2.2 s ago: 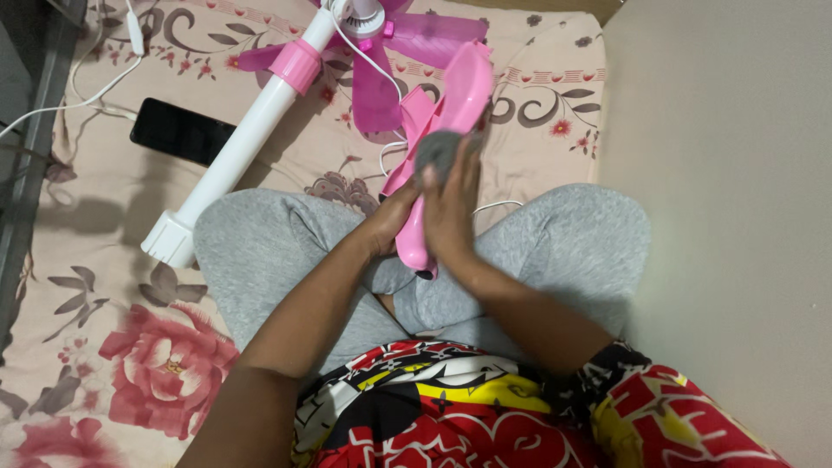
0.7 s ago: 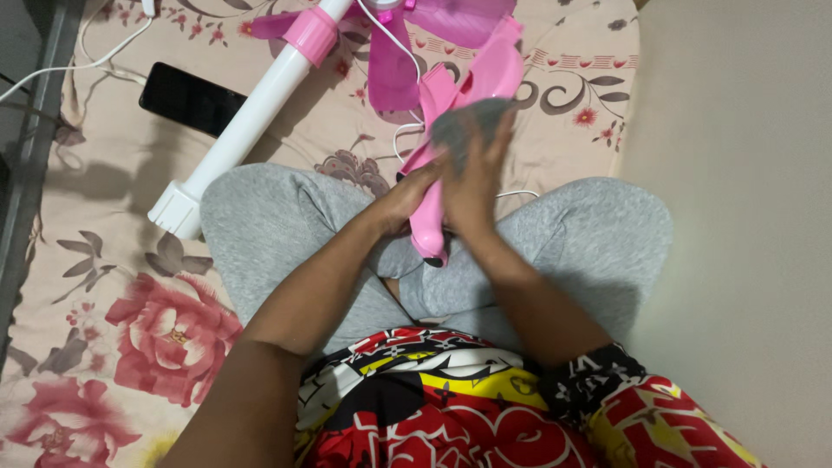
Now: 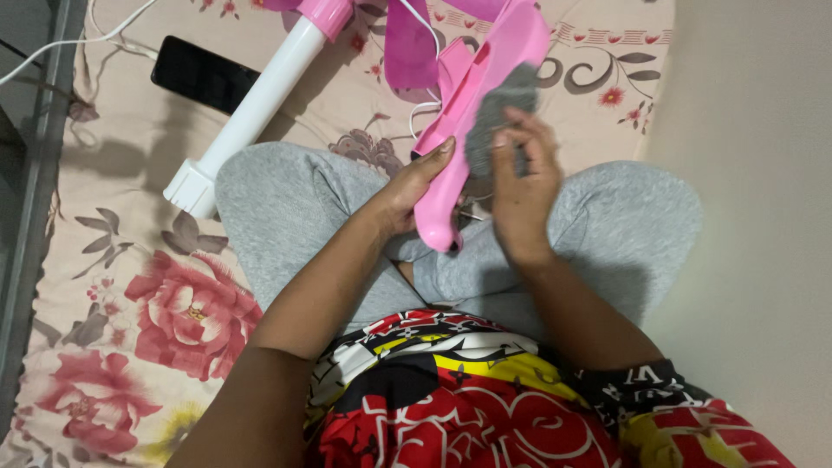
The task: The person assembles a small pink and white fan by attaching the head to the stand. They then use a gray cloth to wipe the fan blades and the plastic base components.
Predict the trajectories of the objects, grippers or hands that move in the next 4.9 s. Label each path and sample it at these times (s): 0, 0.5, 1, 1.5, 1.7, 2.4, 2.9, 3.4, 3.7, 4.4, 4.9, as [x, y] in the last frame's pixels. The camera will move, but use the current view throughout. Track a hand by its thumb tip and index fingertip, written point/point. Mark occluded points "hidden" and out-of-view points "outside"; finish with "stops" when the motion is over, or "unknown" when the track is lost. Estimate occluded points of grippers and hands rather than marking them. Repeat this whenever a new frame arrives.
gray cloth: [501, 117] [523, 86] [530, 100] [501, 159] [578, 109] [534, 142] [526, 116] [534, 101] [525, 86] [502, 99] [502, 99]
curved pink plastic base leg: [471, 127] [474, 152] [479, 143] [478, 134] [478, 154] [456, 174] [471, 208] [442, 193] [403, 138] [396, 110] [549, 56]
curved pink plastic base leg: [455, 97] [455, 97] [455, 97] [455, 97] [455, 97] [455, 97] [455, 97] [455, 97] [455, 97] [466, 69] [608, 55]
left hand: [449, 143]/[466, 169] [445, 150]/[468, 186] [467, 154]/[473, 162] [448, 180]/[457, 105] [433, 194]/[463, 128] [464, 190]/[449, 134] [465, 190]/[485, 183] [457, 146]/[435, 120] [424, 119]/[400, 71] [399, 68]/[434, 98] [558, 26]/[553, 42]
right hand: [498, 136]/[495, 134] [480, 125]/[489, 87] [538, 91]/[558, 64] [546, 106]/[529, 106] [633, 103]/[599, 83] [564, 93]/[541, 100] [561, 90]/[530, 97] [538, 78]/[546, 76] [489, 83]/[527, 59] [473, 109]/[473, 89] [586, 96]/[619, 58]

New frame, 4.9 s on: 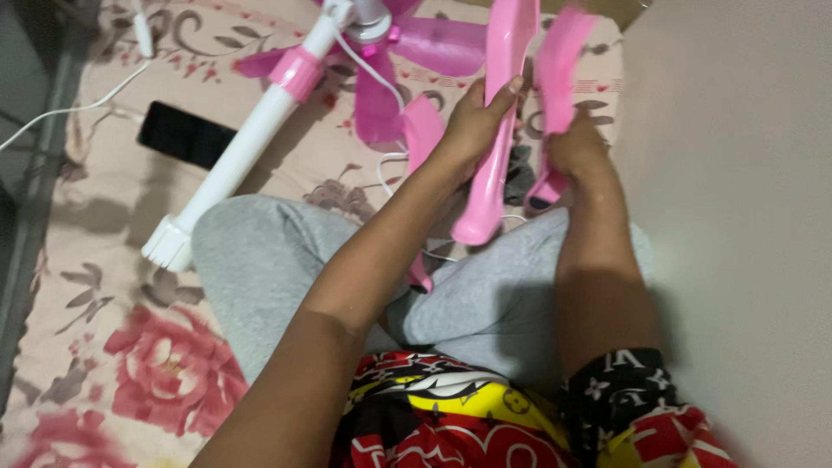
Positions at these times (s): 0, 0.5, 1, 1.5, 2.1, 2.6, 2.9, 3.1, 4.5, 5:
gray cloth: [519, 172] [519, 172] [519, 172] [519, 172] [519, 172] [519, 172] [519, 172] [519, 172] [468, 144] [483, 118]
pink and white fan with pole and cord: [298, 73] [298, 73] [298, 73] [298, 73] [298, 73] [298, 73] [298, 73] [298, 73] [287, 77] [297, 132]
curved pink plastic base leg: [498, 117] [567, 133] [574, 120] stops
curved pink plastic base leg: [558, 110] [574, 83] [485, 110] stops
curved pink plastic base leg: [420, 162] [420, 162] [420, 162] [411, 179] [405, 185] [544, 94] [578, 100] [573, 106] [547, 96] [547, 96]
left hand: [519, 79]/[518, 90] [566, 115]/[538, 83] [452, 108]/[445, 79] [438, 157]/[415, 104] [441, 176]/[407, 109] [546, 94]/[532, 30] [577, 106]/[572, 61] [551, 124]/[557, 85] [305, 60]/[294, 22] [320, 124]/[323, 91]
right hand: [555, 137]/[583, 102] [564, 157]/[583, 146] [506, 120]/[528, 94] [452, 147]/[452, 121] [458, 121]/[460, 119] [557, 66]/[600, 45] [598, 84]/[653, 67] [591, 83]/[647, 53] [481, 116]/[484, 98] [513, 87]/[513, 70]

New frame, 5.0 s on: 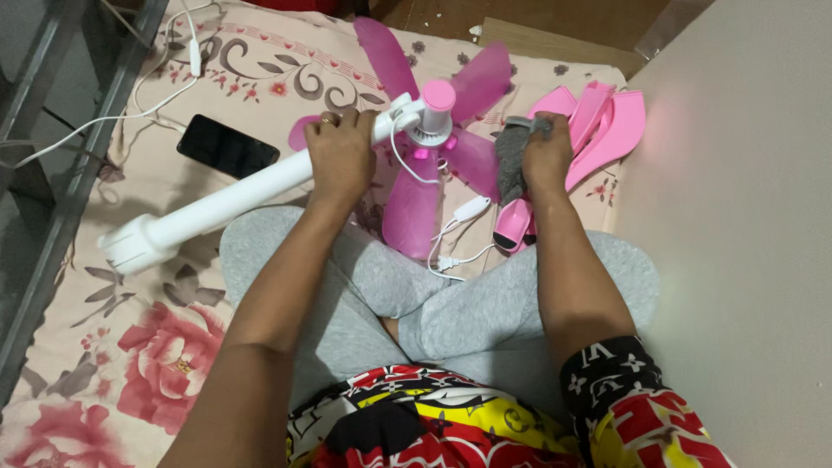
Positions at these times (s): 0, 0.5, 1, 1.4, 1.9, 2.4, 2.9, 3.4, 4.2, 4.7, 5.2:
gray cloth: [514, 156] [516, 182] [496, 216] [515, 194] [514, 172] [520, 182] [561, 152] [495, 182] [490, 188] [533, 110] [442, 134]
pink and white fan with pole and cord: [341, 151] [310, 204] [310, 213] [303, 210] [287, 198] [266, 206] [350, 243] [369, 255] [396, 255] [407, 272] [405, 288]
left hand: [362, 146]/[369, 118] [344, 193]/[339, 159] [358, 191]/[324, 144] [359, 187]/[353, 112] [339, 134]/[314, 86] [298, 103]/[311, 78] [398, 190]/[404, 199] [413, 204]/[395, 204] [463, 121]/[435, 81] [446, 151]/[423, 123] [436, 167]/[434, 148]
right hand: [539, 133]/[541, 118] [534, 140]/[534, 132] [490, 184]/[491, 161] [509, 140]/[505, 136] [542, 122]/[524, 123] [533, 120]/[520, 115] [586, 113]/[597, 90] [479, 180]/[495, 162] [477, 201]/[484, 181] [581, 89]/[564, 78] [425, 152]/[431, 140]

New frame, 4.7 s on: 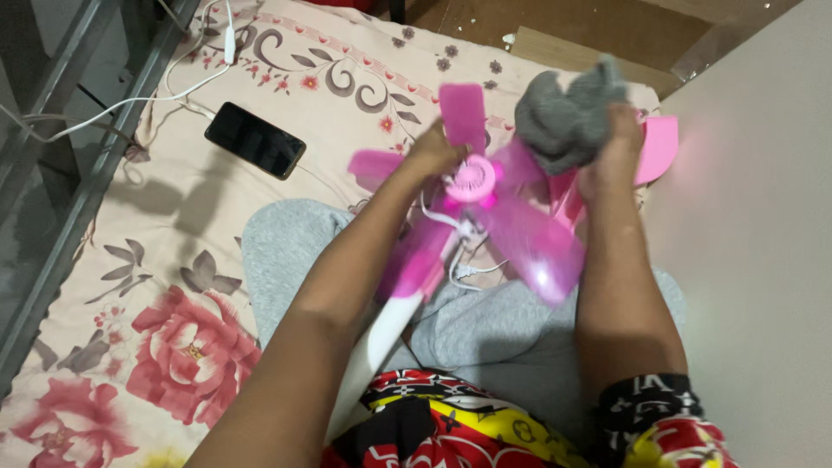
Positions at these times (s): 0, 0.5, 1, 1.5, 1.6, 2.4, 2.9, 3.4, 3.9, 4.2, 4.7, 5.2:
gray cloth: [567, 117] [470, 138] [469, 140] [469, 139] [466, 146] [551, 147] [556, 138] [551, 135] [524, 216] [516, 196] [506, 212] [517, 196]
pink and white fan with pole and cord: [419, 270] [415, 286] [418, 287] [415, 292] [415, 292] [427, 288] [425, 282] [423, 280] [428, 279] [430, 279] [430, 279] [426, 286]
left hand: [469, 153]/[448, 123] [456, 168]/[456, 149] [441, 142]/[454, 154] [438, 136]/[458, 148] [437, 136]/[456, 152] [511, 170]/[525, 162] [503, 147]/[507, 168] [498, 141]/[503, 156] [468, 219]/[465, 177] [469, 218]/[466, 179] [468, 212]/[468, 178] [463, 206]/[464, 200]
right hand: [615, 100]/[597, 88] [448, 152]/[455, 140] [457, 170]/[463, 168] [452, 169]/[456, 166] [450, 171]/[457, 174] [523, 177]/[532, 154] [527, 168]/[546, 147] [538, 168]/[533, 138] [514, 253]/[515, 227] [495, 236]/[494, 210] [502, 238]/[501, 217] [509, 199]/[515, 187]

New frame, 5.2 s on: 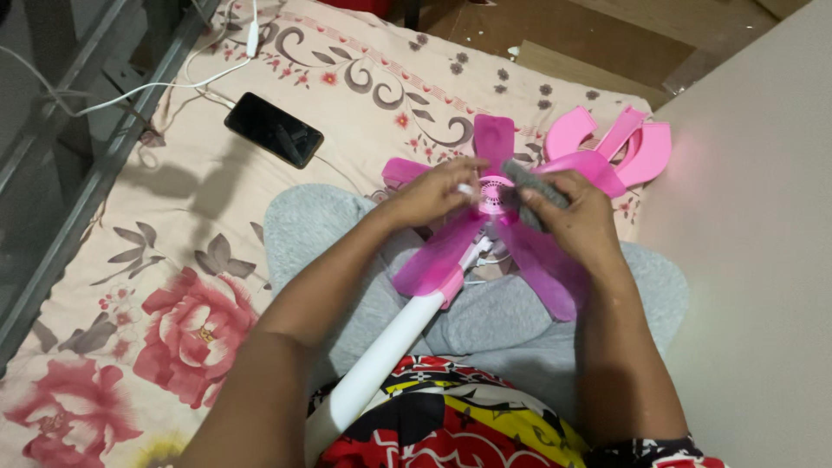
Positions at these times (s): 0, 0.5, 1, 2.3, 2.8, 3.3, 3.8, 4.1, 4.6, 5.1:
gray cloth: [533, 191] [560, 236] [595, 190] [567, 220] [566, 134] [548, 156] [553, 135] [585, 115] [484, 185] [506, 178]
pink and white fan with pole and cord: [439, 279] [433, 270] [434, 246] [444, 236] [445, 241] [448, 245] [447, 243] [443, 242] stops
left hand: [478, 201]/[478, 195] [488, 245]/[499, 190] [455, 199]/[468, 150] [492, 182]/[480, 157] [534, 217]/[546, 210] [522, 226]/[536, 206] [508, 151]/[529, 165] [484, 77]/[511, 69] [423, 59]/[441, 50] [458, 88]/[483, 98]
right hand: [525, 194]/[531, 183] [581, 194]/[591, 190] [645, 156]/[614, 145] [558, 147]/[543, 141] [532, 102]/[551, 75] [490, 183]/[510, 122] [527, 126]/[517, 101] [624, 81]/[582, 64] [510, 169]/[499, 153] [524, 158]/[496, 148]

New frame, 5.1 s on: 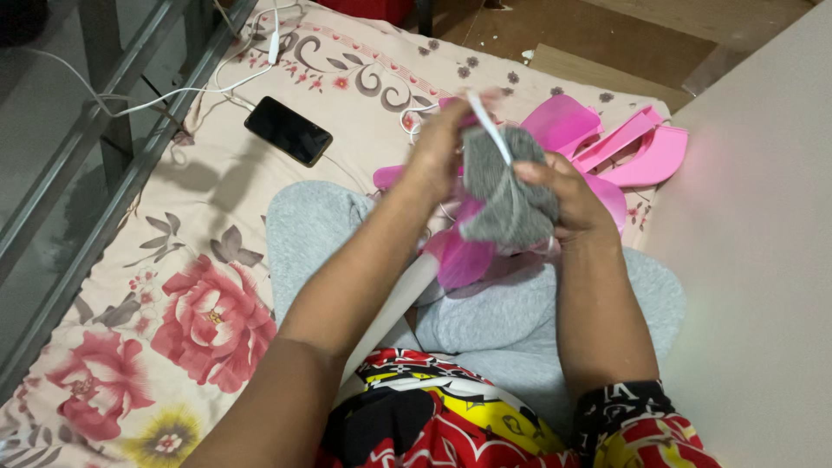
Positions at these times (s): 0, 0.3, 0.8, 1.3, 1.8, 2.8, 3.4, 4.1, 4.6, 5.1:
gray cloth: [507, 189] [513, 178] [529, 168] [501, 179] [509, 138] [544, 149] [507, 177] [474, 182] [455, 205] [511, 138]
left hand: [463, 103]/[489, 113] [503, 113]/[526, 114] [466, 113]/[501, 127] [438, 101]/[463, 93] [517, 188]/[527, 202] [464, 113]/[468, 95] [496, 136]/[501, 123] [385, 84]/[417, 83] [392, 72]/[416, 67] [476, 145]/[472, 140]
right hand: [524, 169]/[498, 160] [523, 155]/[503, 150] [550, 144]/[531, 132] [517, 162]/[500, 166] [561, 141]/[523, 129] [580, 114]/[548, 116] [507, 142]/[497, 139] [462, 191]/[464, 168] [458, 218]/[457, 191] [499, 151]/[521, 135]

